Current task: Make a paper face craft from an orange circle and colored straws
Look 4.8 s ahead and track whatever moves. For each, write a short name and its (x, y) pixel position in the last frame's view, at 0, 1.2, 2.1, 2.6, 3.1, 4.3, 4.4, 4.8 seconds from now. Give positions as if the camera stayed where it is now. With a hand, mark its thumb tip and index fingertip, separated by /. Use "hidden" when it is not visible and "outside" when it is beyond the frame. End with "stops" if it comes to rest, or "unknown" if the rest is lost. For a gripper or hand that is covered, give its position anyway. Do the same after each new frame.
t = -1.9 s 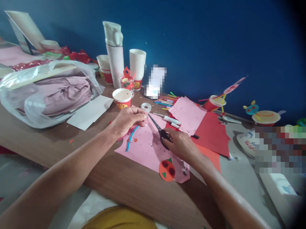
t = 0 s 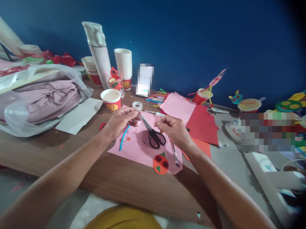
small pink paper strip: (155, 123) (151, 128) (155, 125) (157, 122) hidden (149, 130) (150, 129) (148, 134)
left hand: (141, 113)/(142, 115) (136, 130)/(135, 135) (113, 71)/(111, 71) (141, 114)/(142, 118) (137, 119)/(139, 120) (147, 129)/(145, 130) (148, 132)/(145, 131) (143, 142)/(145, 136)
right hand: (157, 123)/(160, 129) (153, 127)/(157, 133) (156, 124)/(159, 130) (159, 122)/(160, 126) (154, 132)/(152, 136) (151, 126)/(151, 130) (154, 124)/(154, 128) (151, 133)/(152, 133)

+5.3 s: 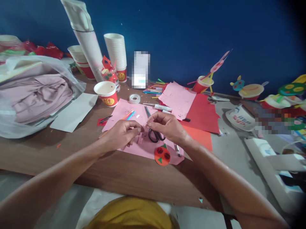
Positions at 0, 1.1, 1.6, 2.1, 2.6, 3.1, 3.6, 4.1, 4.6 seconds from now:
black-handled scissors: (153, 129) (153, 129) (153, 129) (150, 124) (151, 122) (180, 106) (189, 108) (189, 111) (189, 111)
small pink paper strip: (145, 127) (143, 135) (143, 140) hidden hidden hidden hidden hidden hidden
left hand: (141, 129)/(143, 134) (134, 130)/(133, 135) (141, 163)/(140, 164) (147, 162)/(143, 160) (149, 161)/(146, 159) (147, 157)/(146, 159) (148, 157)/(146, 158) (148, 158)/(147, 156) (137, 130)/(141, 125)
right hand: (148, 124)/(149, 125) (146, 136)/(147, 140) (148, 137)/(151, 141) (152, 129)/(153, 129) (150, 123)/(154, 123) (180, 106)/(181, 107) (192, 109)/(193, 109) (185, 119)/(185, 118) (185, 117)/(183, 116)

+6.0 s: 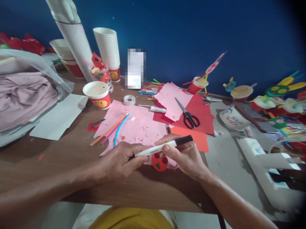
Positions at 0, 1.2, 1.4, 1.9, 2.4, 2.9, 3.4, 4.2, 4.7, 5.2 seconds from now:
white marker with black end: (160, 148) (177, 146) (180, 146) (175, 138) (169, 144) (168, 145) (166, 145) (166, 147) (166, 152) (167, 151)
black marker cap: (132, 157) (138, 169) (134, 163) (141, 168) stops
left hand: (146, 156)/(145, 164) (139, 170)/(131, 173) (135, 165)/(132, 165) (140, 170)/(137, 169) (141, 166)/(138, 168) (142, 166)/(139, 168) (142, 167)/(138, 168) (142, 169)/(139, 169) (142, 168)/(141, 164) (139, 168)/(141, 164)

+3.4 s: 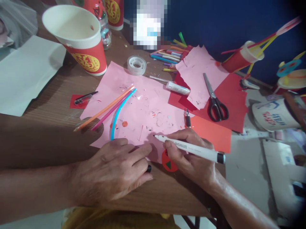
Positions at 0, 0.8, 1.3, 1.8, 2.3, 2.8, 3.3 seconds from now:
white marker with black end: (190, 148) (190, 150) (190, 158) (189, 156) (189, 159) (191, 151) (192, 147)
left hand: (151, 173)/(143, 168) (150, 174)/(143, 168) (148, 172)/(147, 162) (144, 171)/(147, 163) (147, 171)/(145, 161) (149, 172)/(144, 166) (151, 173)/(143, 165)
right hand: (168, 141)/(170, 140) (166, 143)/(169, 143) (165, 150)/(167, 148) (166, 148)/(168, 148) (166, 150)/(167, 150) (167, 146)/(168, 144) (169, 141)/(170, 141)

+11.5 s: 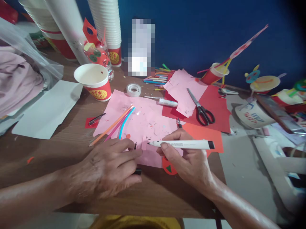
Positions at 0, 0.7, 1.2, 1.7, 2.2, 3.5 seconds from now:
white marker with black end: (182, 144) (177, 148) (171, 150) (172, 150) (176, 149) (162, 166)
black marker cap: (137, 172) (140, 176) (142, 172) (141, 171) (131, 157) (125, 132)
left hand: (140, 170)/(135, 167) (140, 177)/(134, 178) (144, 173)/(138, 174) (142, 172)/(137, 173) (133, 158)/(135, 158) (127, 135)/(133, 135)
right hand: (163, 145)/(164, 146) (160, 145)/(161, 141) (155, 148)/(154, 146) (156, 146)/(156, 146) (159, 146)/(159, 146) (154, 159)/(144, 152)

